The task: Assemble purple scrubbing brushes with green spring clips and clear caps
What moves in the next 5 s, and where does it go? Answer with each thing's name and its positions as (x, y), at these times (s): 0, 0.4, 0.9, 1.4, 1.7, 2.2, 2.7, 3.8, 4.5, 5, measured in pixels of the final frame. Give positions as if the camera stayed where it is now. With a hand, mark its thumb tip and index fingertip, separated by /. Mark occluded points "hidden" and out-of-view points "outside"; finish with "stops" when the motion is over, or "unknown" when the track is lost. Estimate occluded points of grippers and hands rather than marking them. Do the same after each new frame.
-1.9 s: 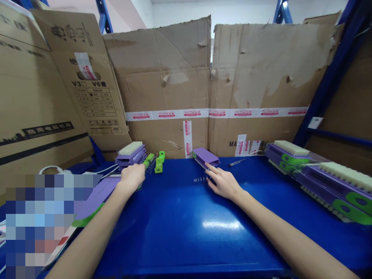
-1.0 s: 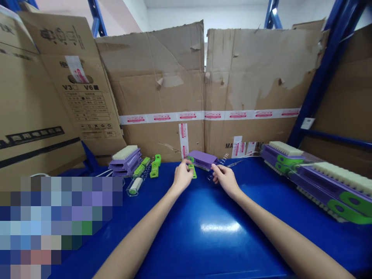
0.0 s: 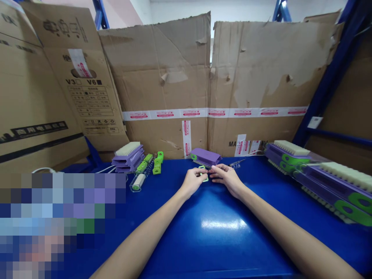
metal coil spring: (228, 167) (229, 167) (226, 169) (223, 172) (224, 172) (221, 174) (220, 175) (223, 170) (225, 169) (220, 172)
left hand: (207, 176)/(209, 172) (210, 173)/(208, 173) (204, 175)/(203, 166) (202, 177)/(203, 169) (203, 178)/(204, 170) (204, 184)/(205, 165) (206, 186)/(206, 170) (209, 179)/(205, 167) stops
right hand: (212, 167)/(214, 169) (214, 168)/(212, 167) (211, 171)/(210, 170) (208, 174)/(207, 172) (208, 175)/(207, 173) (208, 178)/(205, 177) (206, 179)/(203, 177) (208, 173)/(208, 171) (210, 172)/(211, 170) (208, 174)/(208, 173)

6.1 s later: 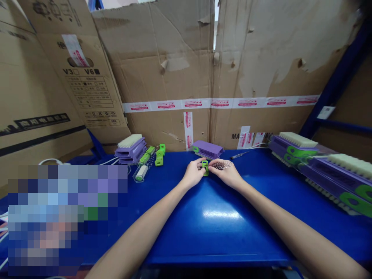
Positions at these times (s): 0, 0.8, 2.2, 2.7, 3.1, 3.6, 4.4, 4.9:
metal coil spring: (220, 164) (221, 170) (217, 159) (220, 165) (220, 173) (220, 173) (213, 165) (214, 158)
left hand: (206, 171)/(208, 158) (206, 169)/(209, 161) (210, 175)/(213, 165) (209, 173)/(212, 164) (212, 175)/(214, 164) (212, 174)/(213, 163) (216, 177)/(212, 162) (208, 167)/(205, 160)

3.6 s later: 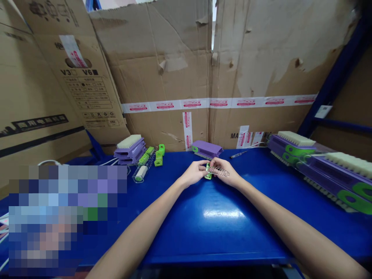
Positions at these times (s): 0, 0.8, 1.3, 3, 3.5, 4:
green plastic clip: (208, 172) (210, 168) (205, 165) (243, 161) (231, 160) (223, 161)
metal coil spring: (219, 172) (213, 164) (213, 158) (231, 154) (225, 153) hidden
left hand: (211, 173)/(212, 162) (215, 177)/(211, 161) (207, 167)/(204, 160) (193, 162)/(197, 155) (199, 160)/(203, 148) (205, 163)/(206, 146)
right hand: (209, 170)/(211, 169) (211, 168)/(211, 165) (212, 166)/(209, 161) (244, 147)/(241, 151) (230, 151)/(231, 153) (220, 156)/(219, 155)

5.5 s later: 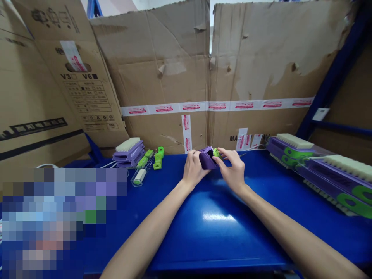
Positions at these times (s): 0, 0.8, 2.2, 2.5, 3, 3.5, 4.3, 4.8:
green plastic clip: (216, 153) (206, 166) (207, 161) (205, 165) (207, 164) (208, 163) (204, 164) (204, 161)
left hand: (210, 165)/(201, 151) (202, 167)/(203, 154) (201, 164)/(201, 154) stops
right hand: (215, 158)/(216, 149) (208, 170)/(203, 165) (213, 165)/(206, 160) (213, 168)/(202, 165) (213, 166)/(203, 159) (212, 166)/(207, 155) (211, 168)/(206, 169) (208, 169)/(204, 166)

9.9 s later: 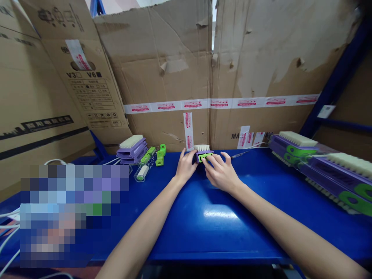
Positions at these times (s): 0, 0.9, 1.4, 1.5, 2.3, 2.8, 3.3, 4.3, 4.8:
purple scrubbing brush body: (203, 153) (205, 153) (205, 154) (204, 154) (207, 153) (211, 157) (213, 158) (207, 164) (212, 161)
green plastic clip: (205, 157) (206, 158) (207, 157) (207, 157) (201, 148) (205, 154) (210, 160) (196, 166) hidden
small green brush with clear cap: (142, 173) (142, 173) (142, 173) (142, 173) (142, 173) (142, 173) (142, 173) (166, 148) (177, 162)
left hand: (197, 159)/(198, 151) (200, 161)/(201, 152) (200, 161)/(200, 152) (199, 160)/(200, 152) (206, 159)/(202, 151) (207, 165)/(205, 151) (194, 160)/(191, 152) (165, 144)/(169, 146) (180, 153)/(177, 154)
right hand: (207, 169)/(201, 160) (207, 168)/(205, 161) (206, 167)/(207, 160) (205, 167)/(206, 159) (212, 164)/(222, 141) (213, 167)/(217, 145) (216, 165)/(217, 151) (214, 167)/(213, 155) (218, 166)/(218, 155)

